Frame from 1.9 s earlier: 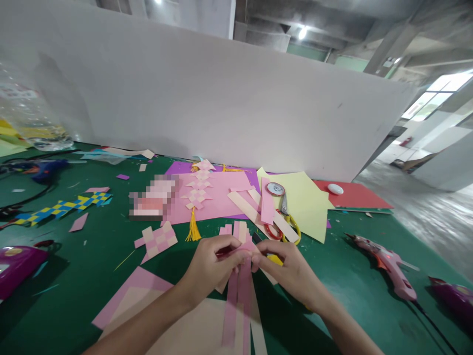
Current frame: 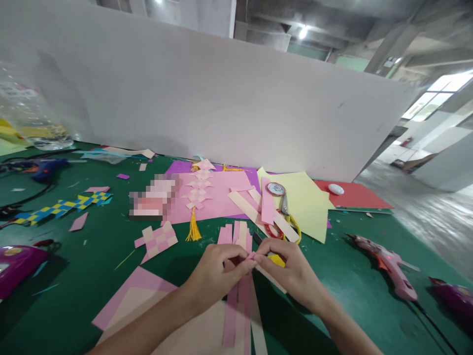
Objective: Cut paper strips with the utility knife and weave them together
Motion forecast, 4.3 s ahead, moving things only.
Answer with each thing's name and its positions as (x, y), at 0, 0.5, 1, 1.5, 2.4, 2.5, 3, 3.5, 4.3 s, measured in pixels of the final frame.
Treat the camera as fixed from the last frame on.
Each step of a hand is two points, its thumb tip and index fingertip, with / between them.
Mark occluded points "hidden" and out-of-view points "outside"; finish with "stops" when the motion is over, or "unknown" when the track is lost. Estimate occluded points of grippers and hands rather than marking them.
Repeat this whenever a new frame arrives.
crossed pink and cream paper strips: (251, 259) (250, 261) (231, 228) (215, 215) (207, 211) (208, 211) (223, 222) (245, 256) (249, 256)
short pink paper strip: hidden hidden hidden (224, 243) (225, 256) (225, 258) (275, 231) (282, 232) (289, 237)
left hand: (255, 259)/(252, 273) (253, 256)/(249, 275) (227, 224)/(230, 224) (215, 212)/(217, 219) (205, 209)/(208, 214) (205, 208)/(208, 211) (223, 219)/(226, 228) (246, 249)/(244, 269) (246, 250)/(250, 263)
right hand: (256, 255)/(256, 265) (255, 258)/(260, 269) (263, 239)/(262, 261) (229, 268)/(225, 269) (226, 256)/(226, 260) (228, 256)/(231, 261) (278, 221)/(279, 226) (284, 227)/(284, 232) (286, 230)/(285, 235)

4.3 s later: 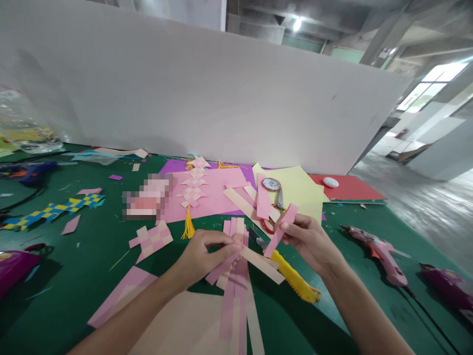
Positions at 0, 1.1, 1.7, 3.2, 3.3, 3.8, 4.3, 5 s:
short pink paper strip: (281, 231) (270, 234) (248, 245) (235, 267) stops
left hand: (239, 246)/(244, 258) (240, 246)/(244, 257) (236, 242)/(240, 249) (238, 246)/(240, 252) stops
right hand: (278, 224)/(277, 229) (266, 234)/(267, 238) (254, 240)/(253, 250) (255, 240)/(255, 250) (254, 241)/(255, 252) (253, 241)/(252, 252) (253, 241)/(248, 248) (248, 246)/(244, 251)

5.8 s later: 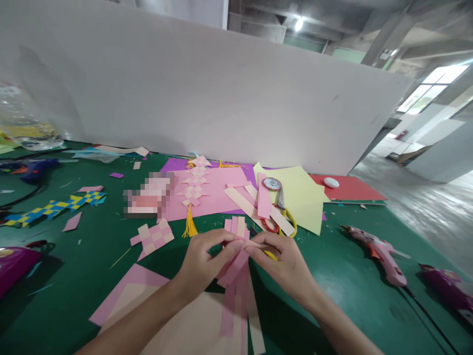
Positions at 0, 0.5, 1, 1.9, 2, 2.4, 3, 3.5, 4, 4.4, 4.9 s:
crossed pink and cream paper strips: (239, 251) (239, 252) (236, 244) (213, 219) (213, 219) (213, 219) (212, 220) (213, 220) (217, 223) (216, 223) (225, 229)
short pink paper strip: (234, 267) (235, 271) (230, 263) (213, 240) (213, 240) (213, 241) (213, 242) (212, 242) (214, 246) (215, 247) (222, 248)
short pink paper strip: hidden hidden hidden (228, 242) (228, 242) (228, 242) (228, 242) (234, 232) (236, 231) (241, 228) (259, 220)
short cream paper strip: hidden hidden hidden (230, 280) (230, 280) (230, 280) (229, 282) (247, 280) stops
long pink paper strip: (229, 301) (229, 301) (229, 301) (229, 301) (229, 301) (229, 301) (229, 301) (219, 298) stops
left hand: (239, 242)/(241, 250) (241, 244)/(241, 253) (237, 238)/(232, 253) (211, 208)/(211, 214) (211, 209)/(212, 216) (211, 208)/(212, 217) (212, 209)/(212, 217) (211, 208)/(212, 219) (215, 212)/(215, 223) (215, 212)/(214, 223) (224, 221)/(213, 235)
right hand: (249, 247)/(247, 255) (248, 248)/(248, 255) (247, 248)/(249, 254) (236, 265)/(231, 263) (232, 267)/(224, 259) (231, 267)/(226, 247) (227, 263)/(220, 262) (249, 233)/(242, 229) (251, 235)/(245, 224) (252, 240)/(244, 220) (259, 233)/(252, 221)

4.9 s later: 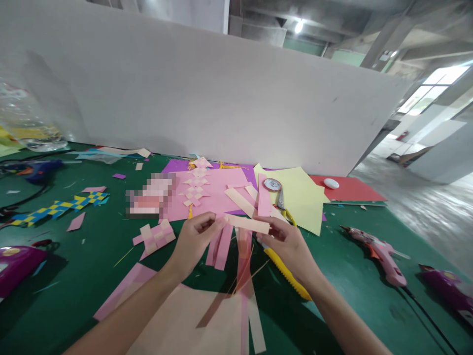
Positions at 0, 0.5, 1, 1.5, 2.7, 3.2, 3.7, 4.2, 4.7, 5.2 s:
crossed pink and cream paper strips: (225, 229) (226, 228) (227, 232) (227, 231) (232, 234) (230, 228) (233, 231) (235, 235) (237, 240) (235, 236)
short pink paper strip: (259, 220) (258, 214) (262, 212) (262, 212) (263, 215) (275, 217) (273, 227) (266, 229) (261, 246) (254, 253)
left hand: (225, 220)/(214, 234) (224, 217)/(215, 234) (225, 224)/(212, 239) (224, 223)/(214, 238) (231, 233)/(228, 241) (223, 228)/(223, 233) (226, 231)/(227, 232) (232, 236)/(233, 236) (235, 238)/(236, 237) (230, 233)/(227, 238)
right hand: (259, 233)/(253, 221) (270, 222)/(266, 204) (274, 222)/(272, 201) (274, 222)/(272, 200) (276, 220)/(274, 201) (288, 218)/(282, 209) (281, 225)/(275, 218) (273, 230)/(266, 223) (266, 228)/(259, 225) (260, 236)/(263, 234)

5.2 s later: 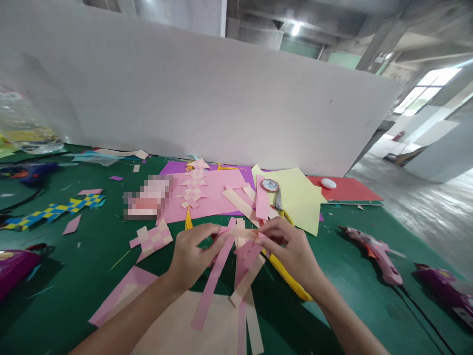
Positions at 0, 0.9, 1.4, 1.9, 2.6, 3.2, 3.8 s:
short pink paper strip: (251, 254) (247, 263) (248, 264) (250, 257) (246, 257) (242, 257) (240, 260)
left hand: (227, 234)/(225, 239) (229, 236)/(225, 244) (229, 238)/(229, 244) (227, 234)/(224, 243) (219, 229)/(218, 238) (219, 229)/(219, 238) (223, 235)/(220, 247)
right hand: (257, 238)/(260, 236) (253, 241)/(253, 248) (253, 240)/(250, 243) (254, 241)/(249, 233) (248, 243)/(245, 247) (244, 244)/(249, 257) (241, 249)/(251, 259)

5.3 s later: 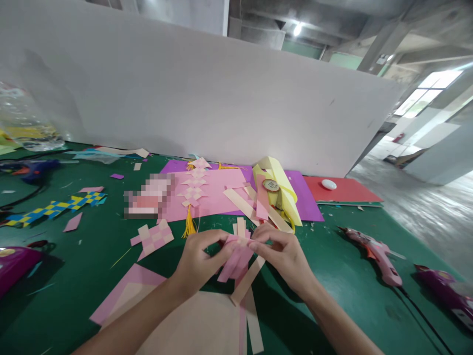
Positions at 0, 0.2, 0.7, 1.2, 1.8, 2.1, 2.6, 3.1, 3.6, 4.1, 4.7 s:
crossed pink and cream paper strips: (238, 252) (238, 254) (239, 258) (238, 259) (250, 231) (245, 231) (234, 228) (226, 214) (227, 216) (228, 215) (230, 219)
short pink paper strip: (231, 263) (229, 266) (230, 275) (227, 278) (250, 224) (245, 226) (235, 224) (228, 209) (230, 211) (230, 211) (233, 214)
short pink paper strip: (242, 262) (240, 269) (242, 275) (241, 277) (254, 237) (254, 235) (242, 230) (234, 216) (235, 217) (236, 217) (239, 223)
left hand: (233, 242)/(231, 252) (235, 244)/(227, 256) (240, 249)/(217, 260) (245, 253)/(223, 269) (237, 235)/(246, 248) (238, 235)/(248, 241) (231, 227)/(237, 229) (219, 215)/(223, 222) (220, 216)/(223, 224) (221, 216)/(225, 224) (225, 219)/(230, 222)
right hand: (251, 243)/(251, 251) (252, 244)/(255, 253) (250, 247)/(251, 253) (248, 249)/(252, 257) (272, 224)/(272, 234) (248, 246)/(245, 242) (265, 228)/(258, 233) (248, 280)/(241, 284) (244, 281)/(240, 289) (244, 284)/(242, 290) (248, 283)/(256, 289)

